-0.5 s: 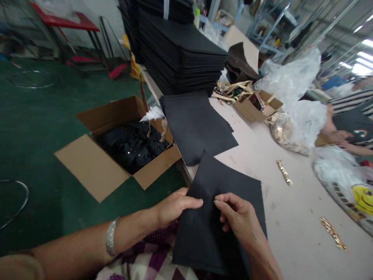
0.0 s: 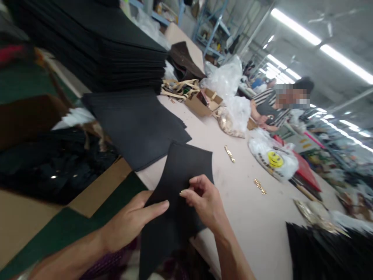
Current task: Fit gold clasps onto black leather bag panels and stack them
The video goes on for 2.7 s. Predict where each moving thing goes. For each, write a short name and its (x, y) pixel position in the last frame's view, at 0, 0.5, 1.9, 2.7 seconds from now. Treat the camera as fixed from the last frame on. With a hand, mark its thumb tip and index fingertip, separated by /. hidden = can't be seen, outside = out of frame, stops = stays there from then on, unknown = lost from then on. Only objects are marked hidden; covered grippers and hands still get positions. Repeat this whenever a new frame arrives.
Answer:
black leather panel: (175, 198) (227, 210) (221, 205) (219, 201)
left hand: (174, 200)/(181, 201) (212, 242)/(223, 225) (211, 208)/(211, 209) (210, 207)/(210, 210)

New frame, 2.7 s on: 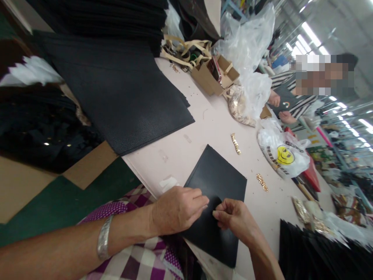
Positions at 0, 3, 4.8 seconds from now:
black leather panel: (122, 97) (122, 97) (137, 188)
left hand: (205, 206)/(204, 208) (214, 232)/(226, 212) unknown
right hand: (214, 212)/(218, 216) outside/(264, 266) (136, 180)/(141, 182)

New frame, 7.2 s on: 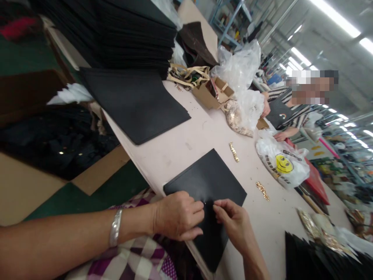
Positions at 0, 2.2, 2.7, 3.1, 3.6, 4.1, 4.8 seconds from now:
black leather panel: (209, 202) (270, 225) outside hidden hidden hidden hidden
handful of gold clasps: hidden hidden hidden (205, 242) hidden hidden (91, 158)
small gold clasp: (206, 203) (284, 229) hidden hidden hidden hidden hidden
right hand: (217, 204)/(214, 206) (334, 263)/(324, 239) unknown

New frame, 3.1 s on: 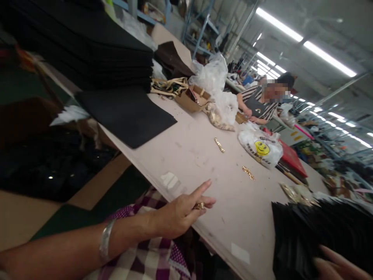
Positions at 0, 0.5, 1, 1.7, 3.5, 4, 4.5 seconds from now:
black leather panel: (128, 117) (128, 117) (128, 117) (129, 118) (206, 176) (204, 185) (205, 183)
handful of gold clasps: (200, 206) hidden hidden (98, 162) hidden hidden hidden
left hand: (206, 211)/(212, 181) (188, 201)/(196, 171) (177, 187)/(182, 161) (112, 152)/(117, 153) (178, 197)/(206, 178) (193, 218)/(204, 197) (196, 213)/(203, 198)

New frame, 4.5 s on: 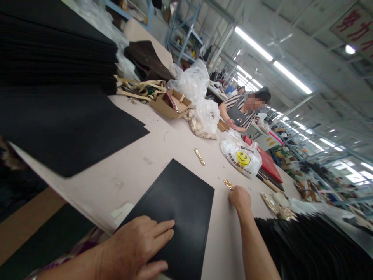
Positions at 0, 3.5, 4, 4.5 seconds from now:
black leather panel: (70, 131) (70, 131) (76, 129) (89, 200)
left hand: (161, 264)/(174, 237) (153, 262)/(167, 207) (106, 166)/(108, 160) (118, 264)/(115, 259)
right hand: (235, 192)/(233, 192) (162, 264)/(142, 256) unknown

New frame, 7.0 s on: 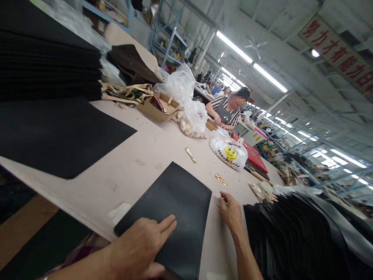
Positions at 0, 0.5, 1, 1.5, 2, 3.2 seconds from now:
black leather panel: (172, 218) (174, 211) (165, 217) (159, 220) (160, 214) (268, 182)
small gold clasp: hidden hidden (172, 224) (171, 225) (170, 223) (263, 176)
left hand: (158, 266)/(176, 225) (155, 267)/(173, 230) (164, 272)/(171, 235) (162, 271)/(165, 242) (162, 265)/(167, 244) unknown
right hand: (221, 199)/(218, 194) (227, 185)/(226, 186) (199, 202)/(199, 202) (173, 222)/(172, 228) (173, 223)/(175, 222) (288, 190)/(285, 181)

